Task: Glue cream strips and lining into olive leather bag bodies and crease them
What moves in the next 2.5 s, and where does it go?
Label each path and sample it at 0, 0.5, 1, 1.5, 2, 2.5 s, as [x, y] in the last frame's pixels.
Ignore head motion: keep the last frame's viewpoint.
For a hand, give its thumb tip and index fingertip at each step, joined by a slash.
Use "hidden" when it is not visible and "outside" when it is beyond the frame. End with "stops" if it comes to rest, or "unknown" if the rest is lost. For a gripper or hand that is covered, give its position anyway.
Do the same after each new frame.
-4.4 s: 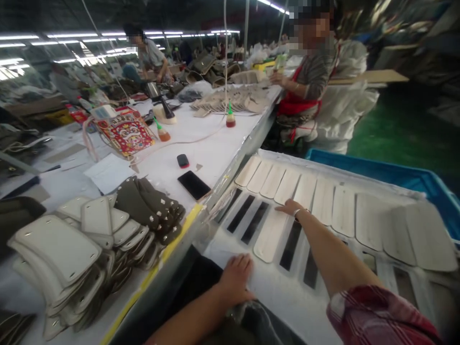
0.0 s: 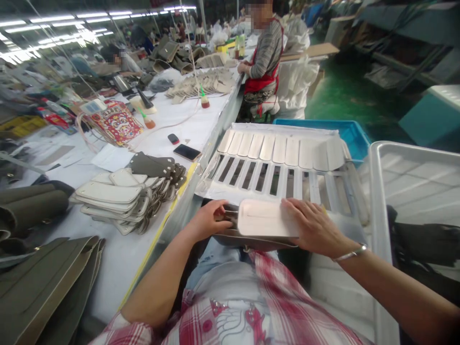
olive leather bag body: [252, 241] [238, 237] [238, 241] [244, 249] [240, 247] [242, 243]
cream strip with dark lining panel: [267, 218] [241, 219] [244, 226] [241, 227] [237, 222] [258, 224]
left hand: [228, 222]/[228, 205] [205, 219]/[205, 213] [210, 223]/[212, 215] [206, 221]/[209, 205] [216, 224]/[216, 224] [254, 228]/[256, 221]
right hand: [284, 232]/[281, 200] [255, 232]/[248, 206] [261, 240]/[249, 219] [259, 241]/[245, 221] [255, 239]/[242, 218] [293, 216]/[286, 206]

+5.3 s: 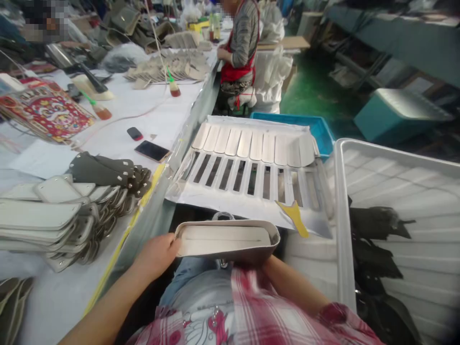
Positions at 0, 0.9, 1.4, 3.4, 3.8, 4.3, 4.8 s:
olive leather bag body: [234, 251] [219, 248] [227, 250] [229, 258] [230, 256] [229, 256] [224, 250]

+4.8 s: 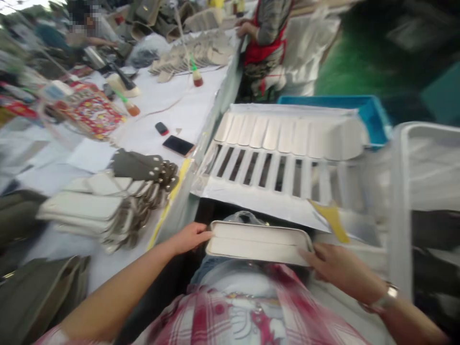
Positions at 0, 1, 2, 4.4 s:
olive leather bag body: [257, 254] [250, 251] [248, 259] [259, 257]
cream strip with dark lining panel: [257, 243] [250, 243] [248, 249] [263, 256]
left hand: [213, 233]/[202, 242] [287, 281]/[291, 254] [211, 235]/[211, 223] unknown
right hand: [300, 251]/[316, 268] [307, 245]/[310, 256] [289, 251]/[306, 260] [290, 240]/[293, 246]

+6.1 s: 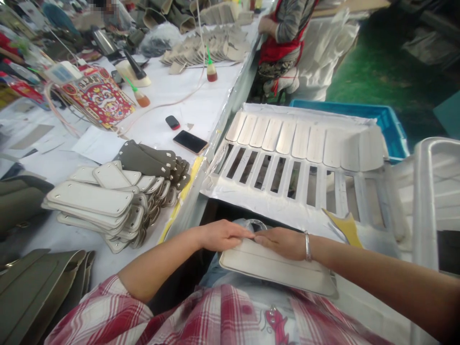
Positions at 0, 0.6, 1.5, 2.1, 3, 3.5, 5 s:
olive leather bag body: [273, 270] [279, 275] [289, 261] [280, 261] [279, 252] [281, 249] [275, 253]
cream strip with dark lining panel: [277, 265] [281, 266] [288, 270] [280, 267] [274, 260] [280, 258] [275, 256]
left hand: [236, 241]/[254, 237] [233, 244]/[244, 238] [262, 269]/[273, 256] [308, 301]/[304, 300] [306, 280]/[305, 283] [295, 276]/[292, 272] [246, 266]/[243, 262]
right hand: [255, 237]/[250, 243] [240, 235]/[233, 236] [341, 268]/[323, 246] [343, 308]/[337, 307] [318, 280]/[314, 306] [312, 274]/[300, 288] [253, 261]/[248, 282]

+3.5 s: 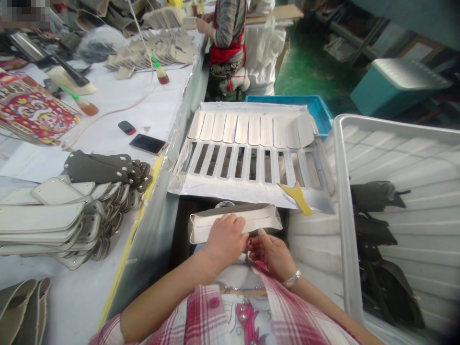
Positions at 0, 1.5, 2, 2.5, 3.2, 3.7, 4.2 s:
olive leather bag body: [234, 216] [228, 218] [220, 219] [240, 231] [249, 230] [241, 212] [238, 215]
cream strip with dark lining panel: [234, 222] [228, 221] [220, 223] [239, 224] [254, 221] [243, 220] [240, 223]
yellow plastic scraper: [296, 196] [296, 196] [296, 196] [296, 196] [296, 188] [304, 227] [278, 221]
left hand: [246, 232]/[244, 230] [205, 236]/[203, 234] [186, 237]/[187, 239] [210, 234]/[214, 213] [268, 227]/[268, 203] [275, 205]/[287, 208] [271, 209]/[286, 212]
right hand: [257, 227]/[252, 241] [213, 231]/[210, 250] unknown

